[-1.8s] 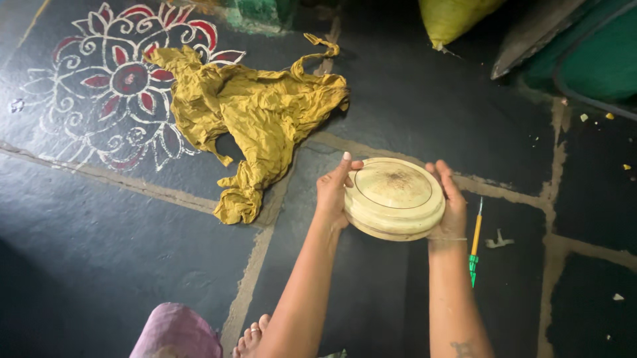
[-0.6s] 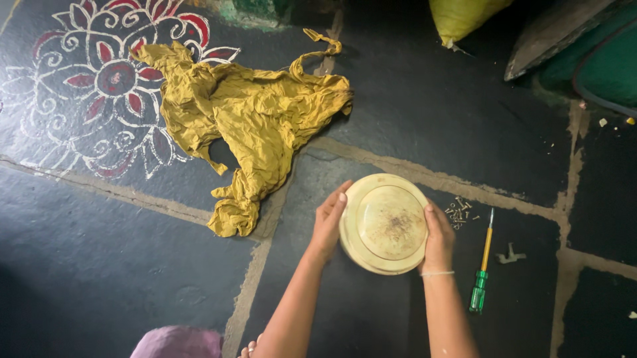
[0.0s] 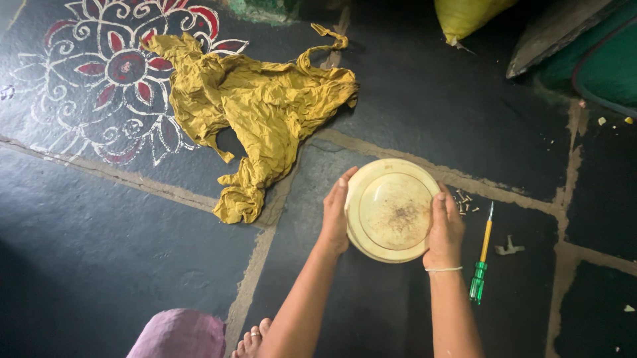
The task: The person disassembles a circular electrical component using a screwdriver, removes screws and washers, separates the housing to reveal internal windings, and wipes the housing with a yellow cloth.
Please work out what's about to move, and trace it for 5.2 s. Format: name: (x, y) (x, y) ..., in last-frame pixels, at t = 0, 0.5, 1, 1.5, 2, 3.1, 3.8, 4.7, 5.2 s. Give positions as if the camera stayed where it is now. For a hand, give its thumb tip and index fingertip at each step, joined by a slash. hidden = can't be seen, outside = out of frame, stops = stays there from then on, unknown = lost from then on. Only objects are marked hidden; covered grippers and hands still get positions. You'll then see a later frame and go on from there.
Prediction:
cream motor cover with centre hole: hidden hidden hidden hidden hidden (374, 165) (390, 181) (390, 222) (389, 217)
motor housing with copper windings and purple ring: (393, 210) (394, 206) (390, 198) (409, 189) (396, 190) (395, 215) (401, 241) (403, 270) (394, 279)
left hand: (343, 181)/(357, 172) (328, 181)/(352, 174) (325, 177)/(349, 172) (322, 171)/(352, 162) (335, 177)/(360, 177) (350, 178)/(349, 178) (361, 197)/(359, 182) (345, 208)/(354, 201) (353, 205)/(352, 187)
right hand: (439, 195)/(434, 183) (441, 193)/(426, 185) (432, 186)/(417, 181) (451, 184)/(439, 175) (433, 184)/(421, 180) (437, 186)/(422, 184) (442, 201)/(429, 194) (439, 215)/(434, 216) (432, 208)/(425, 200)

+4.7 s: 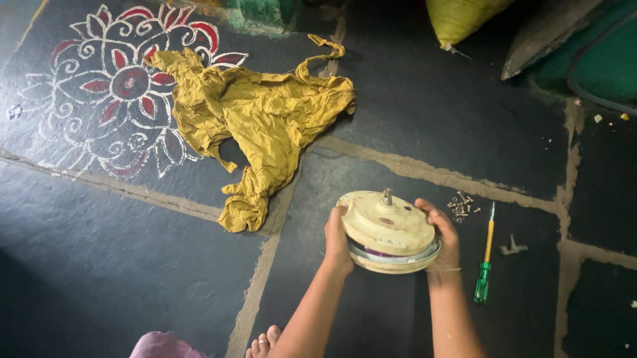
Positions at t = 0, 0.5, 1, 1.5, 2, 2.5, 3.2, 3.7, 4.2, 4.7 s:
cream motor cover with centre hole: (386, 222) (386, 217) (386, 218) (396, 192) (327, 140) (329, 158) (320, 161) stops
motor housing with copper windings and purple ring: (393, 261) (386, 270) (374, 263) (378, 259) (378, 259) (371, 219) (384, 226) stops
left hand: (342, 209)/(352, 202) (350, 205)/(349, 188) (350, 194)/(351, 181) (349, 171)/(349, 156) (297, 134)/(297, 124) (343, 193)/(356, 166) (334, 203)/(349, 176) (361, 222)/(353, 207) (359, 225)/(353, 200) (360, 225)/(353, 206)
right hand: (434, 213)/(429, 214) (428, 207)/(421, 200) (427, 210)/(421, 197) (452, 176)/(442, 157) (394, 204)/(399, 191) (383, 215)/(385, 208) (423, 231)/(428, 225) (417, 232)/(423, 219) stops

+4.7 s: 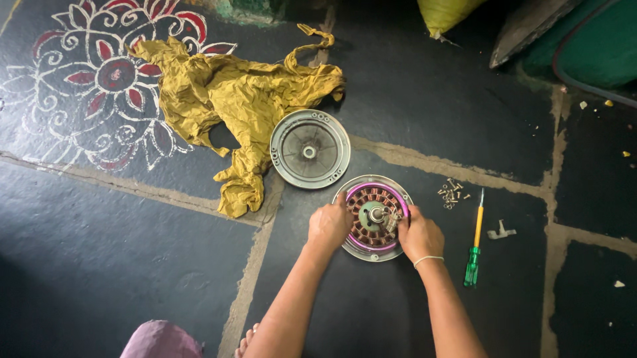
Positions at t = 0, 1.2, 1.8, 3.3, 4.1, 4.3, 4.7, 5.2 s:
motor housing with copper windings and purple ring: (373, 218) (369, 212) (371, 216) (378, 180) (382, 173) stops
left hand: (347, 213)/(341, 195) (344, 200)/(339, 197) (340, 197)/(336, 207) (378, 176)/(378, 155) (381, 171)/(380, 154) (382, 166)/(379, 149) (385, 158)/(383, 140) (382, 155)/(383, 140)
right hand: (404, 216)/(407, 210) (396, 208)/(394, 197) (380, 211)/(386, 211) (391, 195)/(387, 196) (385, 177)/(379, 190) (377, 180)/(371, 195) (363, 193)/(364, 201) (361, 202)/(360, 215)

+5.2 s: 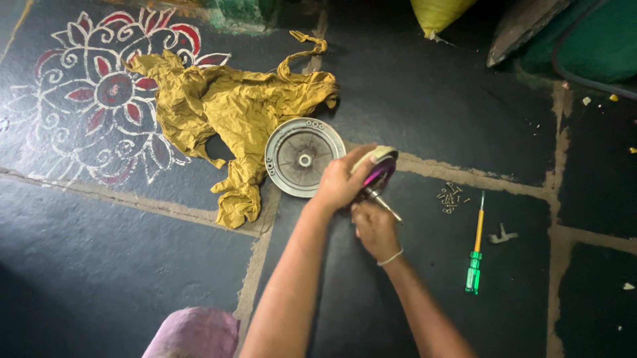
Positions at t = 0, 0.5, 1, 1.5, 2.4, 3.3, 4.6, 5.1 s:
motor housing with copper windings and purple ring: (376, 173) (380, 175) (380, 176) (384, 202) (381, 208) stops
left hand: (373, 161)/(374, 145) (380, 169)/(378, 148) (383, 170)/(374, 154) (354, 167)/(354, 172) (344, 210)/(345, 203) (344, 213)/(346, 204) (389, 219)/(389, 199) (343, 232)/(312, 202)
right hand: (355, 208)/(356, 221) (376, 202)/(385, 203) (380, 197)/(369, 213) (392, 208)/(402, 220) (379, 196)/(397, 204) (381, 204)/(391, 202) (431, 215)/(436, 212) (422, 227)/(409, 222)

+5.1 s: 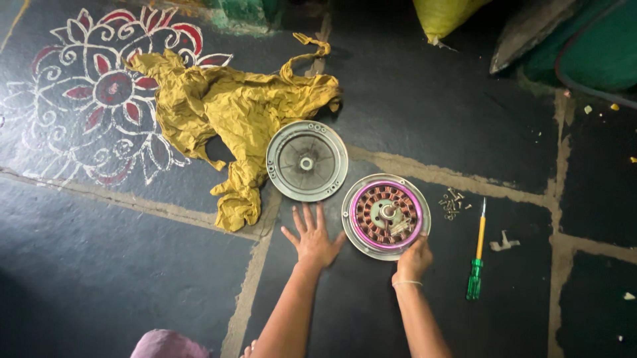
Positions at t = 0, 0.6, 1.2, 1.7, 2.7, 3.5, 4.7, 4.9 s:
motor housing with copper windings and purple ring: (386, 216) (423, 159) (421, 147) stops
yellow cloth: (241, 113) (241, 113) (241, 113) (241, 113) (241, 113) (178, 129) (191, 137) (179, 130)
left hand: (346, 235)/(316, 203) (355, 256)/(316, 199) (360, 252)/(319, 196) (284, 185)/(289, 169) (328, 127)/(327, 111) (231, 128)/(226, 124) (280, 136)/(283, 121) (263, 125)/(266, 111)
right hand: (426, 232)/(413, 227) (453, 176)/(436, 175) (429, 212)/(428, 210) (455, 216)/(467, 213) (455, 182)/(467, 182) (429, 178)/(437, 175) (314, 198)/(314, 198) (331, 201)/(330, 201)

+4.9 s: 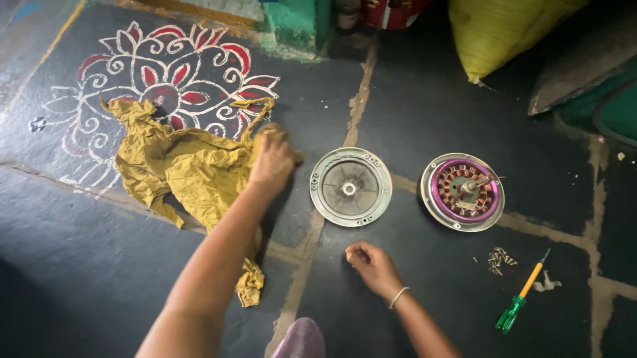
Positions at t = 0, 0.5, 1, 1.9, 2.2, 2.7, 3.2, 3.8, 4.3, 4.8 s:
cream motor cover with centre hole: (350, 187) (350, 187) (350, 187) (350, 187) (329, 197) (351, 225) (362, 283) (357, 268) (372, 286) (375, 258)
yellow cloth: (197, 171) (274, 235) (266, 314) (347, 357) (349, 348) (360, 344) (371, 354) (382, 351) (369, 350) (386, 336)
left hand: (284, 166)/(289, 150) (327, 185)/(322, 159) (240, 203)/(226, 166) (321, 273)/(331, 239) (333, 229)/(347, 201) (328, 226)/(333, 207) (361, 319)/(373, 284) (364, 308)/(376, 285) (372, 322)/(376, 287) (374, 314)/(375, 296)
right hand: (348, 256)/(348, 254) (273, 291)/(276, 257) (302, 323)/(299, 284) (405, 299)/(435, 271) (384, 293)/(416, 268) (428, 275)/(417, 238) (392, 249)/(392, 226) (376, 265)/(375, 253) (412, 240)/(399, 212) (360, 289)/(355, 261)

